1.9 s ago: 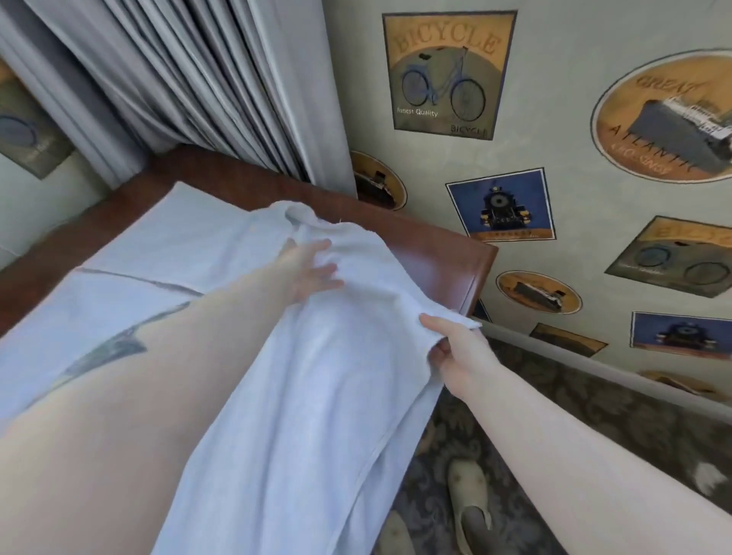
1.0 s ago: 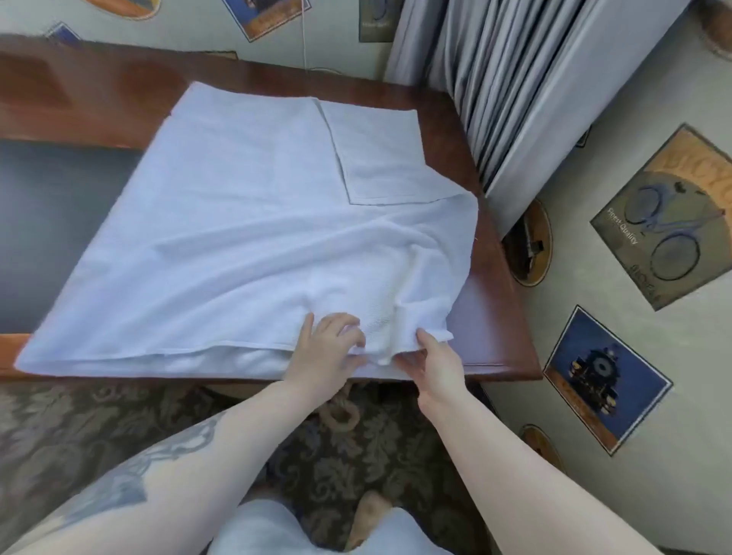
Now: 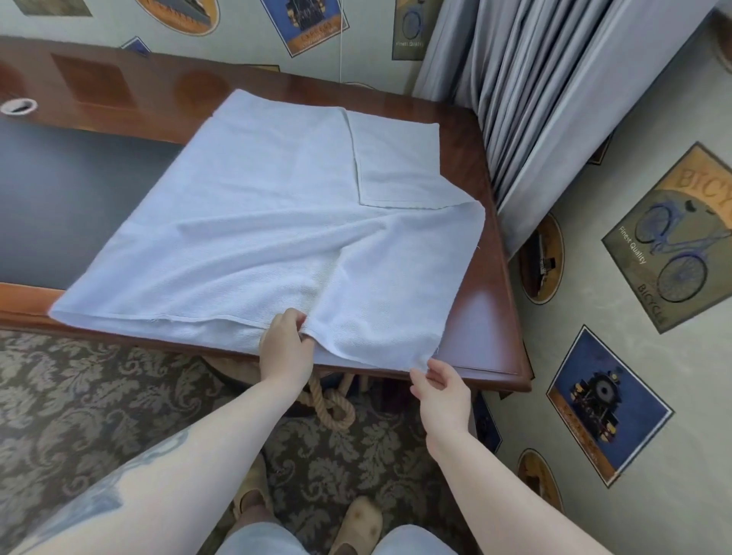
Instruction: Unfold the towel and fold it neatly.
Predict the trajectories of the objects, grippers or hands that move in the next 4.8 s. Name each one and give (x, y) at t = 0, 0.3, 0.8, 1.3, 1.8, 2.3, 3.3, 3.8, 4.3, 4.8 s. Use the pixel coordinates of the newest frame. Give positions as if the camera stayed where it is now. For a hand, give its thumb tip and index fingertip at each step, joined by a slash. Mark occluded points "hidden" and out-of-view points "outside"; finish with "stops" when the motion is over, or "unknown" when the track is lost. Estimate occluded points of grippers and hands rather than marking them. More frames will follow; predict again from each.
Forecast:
white towel: (297, 229) (299, 232) (289, 229) (222, 217) (128, 207) (152, 190) outside outside outside outside
left hand: (301, 335)/(305, 325) (304, 335)/(306, 329) (238, 329)/(235, 324) (120, 275)/(144, 285) (1, 277)/(21, 270) (17, 270)/(29, 266) outside outside outside outside
right hand: (416, 367)/(426, 359) (429, 362)/(436, 369) (405, 335)/(405, 346) (308, 268)/(311, 276) (142, 225)/(149, 230) (12, 203)/(22, 208) outside outside outside outside

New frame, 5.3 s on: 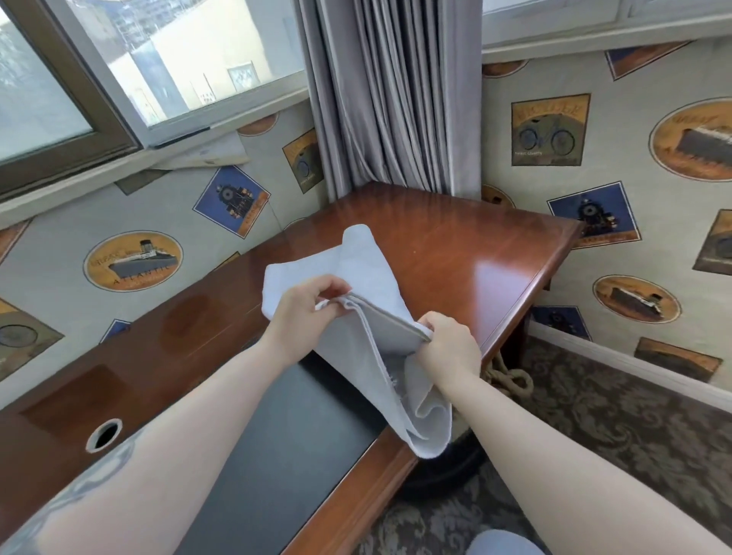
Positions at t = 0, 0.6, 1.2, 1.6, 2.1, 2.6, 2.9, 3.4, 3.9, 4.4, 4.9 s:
white towel: (360, 326) (383, 305) (369, 321) (320, 299) (307, 251) (312, 251) (313, 252) (310, 255) (313, 268) (317, 263) (265, 174)
left hand: (350, 305)/(351, 293) (386, 276)/(390, 263) (370, 273)/(371, 260) (279, 210)/(275, 199) (232, 138)/(226, 123) (237, 135)/(229, 118) (236, 135)/(229, 120) (227, 149)/(217, 135) (242, 150)/(238, 139) (221, 171)/(222, 160) outside
right hand: (429, 345)/(420, 342) (449, 375)/(438, 372) (492, 372)/(497, 355) (473, 306)/(464, 292) (462, 202)/(448, 210) (441, 205)/(413, 204) (460, 191)/(429, 190) (470, 195)/(448, 199) (447, 223)/(446, 244) (413, 159)/(438, 176) outside

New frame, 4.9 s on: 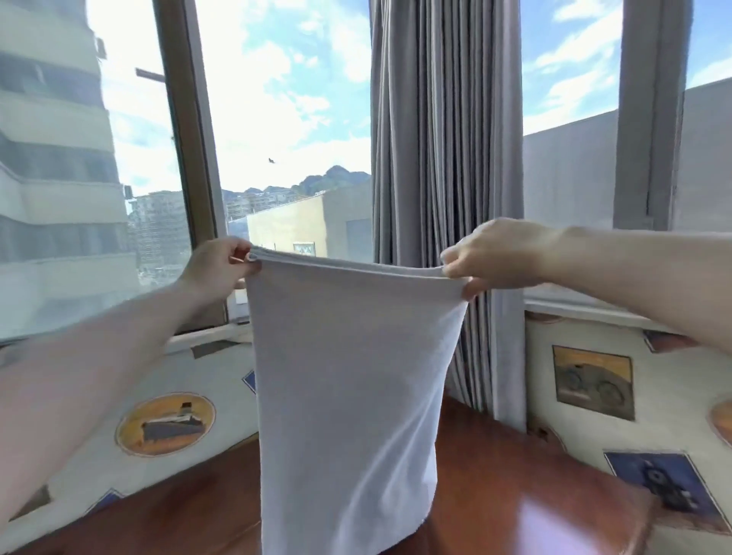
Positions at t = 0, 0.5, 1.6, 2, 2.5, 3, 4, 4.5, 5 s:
white towel: (352, 412) (260, 278) (220, 294) (235, 306) (252, 326) (254, 364) (319, 454) (466, 357) (445, 524)
left hand: (258, 264)/(257, 257) (114, 84)/(109, 81) (127, 103)/(131, 99) (110, 110)/(123, 110) (105, 121)/(109, 122) (71, 147)/(78, 141) (203, 289)/(211, 285) (378, 270)/(383, 266) outside
right hand: (455, 300)/(446, 282) (358, 99)/(373, 112) (318, 187)/(346, 194) (312, 145)/(328, 163) (342, 166)/(348, 155) (324, 141)/(326, 134) (380, 269)/(380, 271) (444, 217)/(448, 218) (311, 439)/(319, 443)

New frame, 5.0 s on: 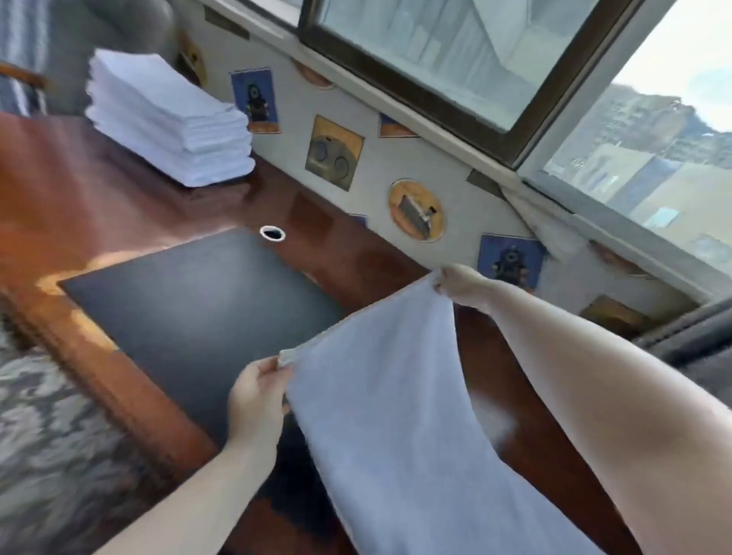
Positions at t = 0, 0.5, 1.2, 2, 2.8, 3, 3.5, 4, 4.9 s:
white towel: (417, 446) (259, 391) (167, 309) (168, 272) (203, 313) (207, 324) (240, 331) (239, 338) (224, 336)
left hand: (294, 363)/(293, 358) (123, 336)/(130, 333) (113, 281)/(109, 279) (84, 248)/(126, 230) (214, 464)/(270, 428) (250, 472)/(301, 440) (319, 464)/(327, 441) (321, 497)/(323, 404) (286, 346)/(280, 327)
right hand: (437, 285)/(436, 292) (289, 263)/(285, 265) (223, 237)/(213, 237) (81, 270)/(120, 263) (280, 474)/(321, 481) (322, 461)/(333, 473) (334, 440)/(328, 445) (353, 391)/(342, 425) (323, 433)/(334, 428)

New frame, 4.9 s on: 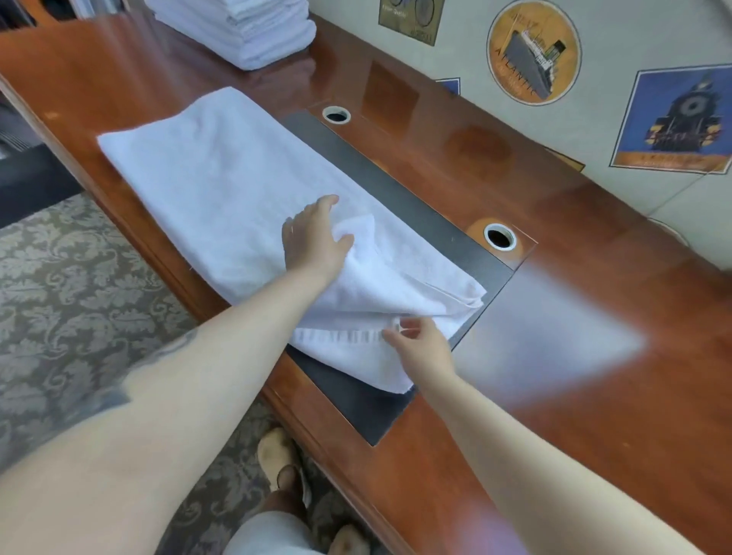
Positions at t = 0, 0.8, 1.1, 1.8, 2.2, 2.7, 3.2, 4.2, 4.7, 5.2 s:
white towel: (274, 223) (279, 236) (276, 213) (285, 229) (287, 252) (289, 256) (286, 250) (296, 234) (294, 233) (313, 247)
left hand: (344, 235)/(339, 214) (343, 306)/(353, 305) (336, 215)/(348, 218) (340, 316)/(341, 314) (322, 370)/(328, 370) (305, 294)/(298, 265) (333, 294)/(305, 271) (371, 286)/(359, 259) (401, 342)/(381, 282) (415, 339)/(414, 312)
right hand: (387, 331)/(401, 327) (367, 323)/(368, 323) (373, 234)/(372, 195) (374, 336)/(376, 338) (362, 365)/(372, 375) (385, 344)/(397, 326) (367, 308)/(377, 295) (481, 266)/(444, 267) (455, 315)/(443, 308) (410, 384)/(412, 390)

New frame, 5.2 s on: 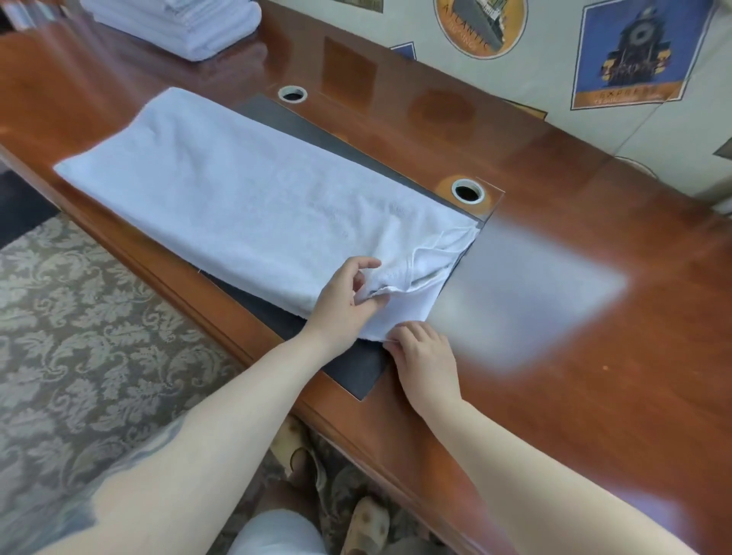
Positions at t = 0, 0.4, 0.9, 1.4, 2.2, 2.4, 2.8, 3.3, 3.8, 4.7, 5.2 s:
white towel: (274, 217) (282, 243) (278, 240) (284, 246) (286, 233) (292, 230) (281, 223) (274, 220) (275, 220) (278, 221) (283, 232)
left hand: (386, 293)/(382, 267) (364, 327)/(370, 325) (360, 353)/(371, 333) (358, 357)/(355, 357) (373, 341)/(374, 357) (352, 323)/(367, 305) (359, 291)/(358, 284) (360, 292)/(361, 282) (365, 319)/(366, 307) (382, 354)/(387, 345) (352, 353)/(372, 358)
right hand: (391, 340)/(394, 345) (388, 367)/(397, 359) (391, 371)/(406, 354) (383, 354)/(380, 358) (372, 355)/(390, 372) (374, 307)/(396, 327) (460, 252)/(452, 248) (471, 247)/(475, 230) (479, 244)/(460, 232) (479, 243)/(460, 238) (487, 232)/(469, 228)

